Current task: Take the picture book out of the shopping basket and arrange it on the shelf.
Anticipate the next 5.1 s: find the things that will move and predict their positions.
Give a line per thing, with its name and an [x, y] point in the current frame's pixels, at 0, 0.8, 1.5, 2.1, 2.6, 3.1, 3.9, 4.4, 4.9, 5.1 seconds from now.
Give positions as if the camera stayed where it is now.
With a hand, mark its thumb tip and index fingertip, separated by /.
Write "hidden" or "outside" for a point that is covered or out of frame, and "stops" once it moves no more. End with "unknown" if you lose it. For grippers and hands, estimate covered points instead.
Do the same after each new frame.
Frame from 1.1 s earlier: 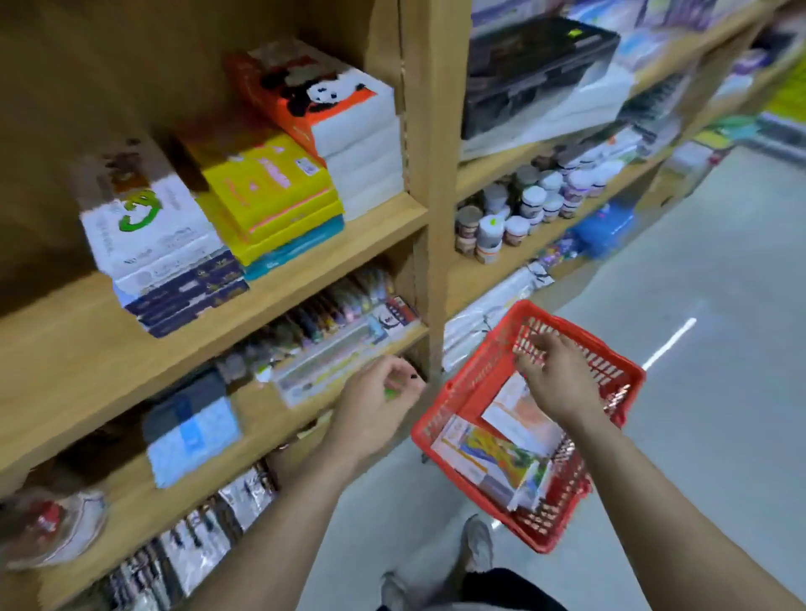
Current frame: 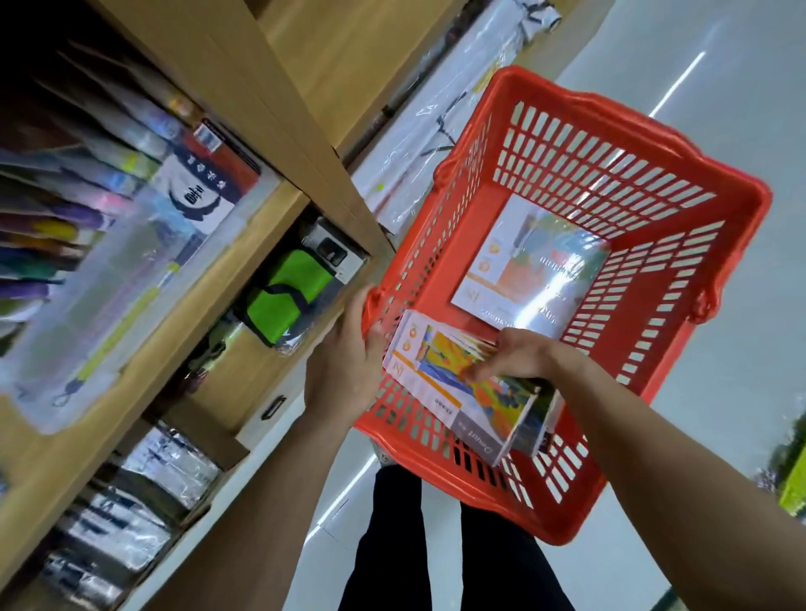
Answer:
stack of white boxes with colorful artwork: [466, 384] [716, 337] [703, 336] hidden hidden hidden hidden hidden hidden hidden
picture book with orange and teal cover: [531, 267] [531, 267] [543, 275] [433, 432] hidden hidden hidden hidden hidden hidden
left hand: [374, 321]/[374, 286] [476, 302]/[472, 277] [508, 286]/[500, 270] [303, 565]/[239, 485] unknown
right hand: [461, 378]/[491, 380] [711, 387]/[727, 374] [715, 385]/[705, 371] outside unknown

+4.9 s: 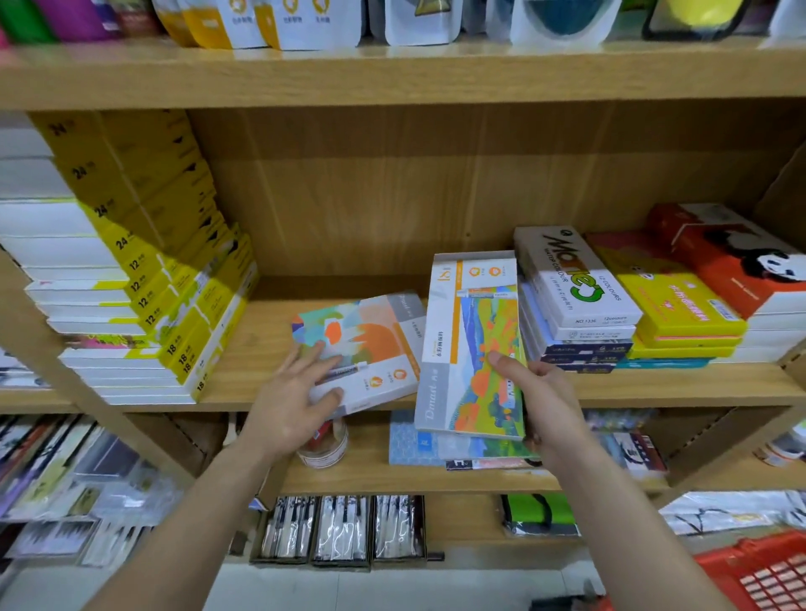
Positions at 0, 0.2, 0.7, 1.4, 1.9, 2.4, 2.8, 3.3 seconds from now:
stack of white boxes with colorful artwork: [471, 345] [459, 322] [471, 323] [471, 306] [490, 302] stops
picture book with orange and teal cover: [363, 349] [359, 361] [365, 335] [330, 339] [330, 339] [330, 339] [335, 339] [325, 315]
left hand: [340, 387]/[339, 357] [345, 423]/[345, 386] [399, 385]/[388, 342] [469, 383]/[442, 326] [491, 364]/[467, 310] [489, 350]/[462, 291] [354, 353]/[345, 330] [302, 349]/[297, 323]
right hand: [490, 351]/[507, 359] [471, 326]/[488, 344] [486, 326]/[497, 345] [519, 370]/[508, 343] [534, 379]/[536, 348] [521, 376]/[534, 339] [431, 386]/[432, 360] [351, 352]/[351, 321]

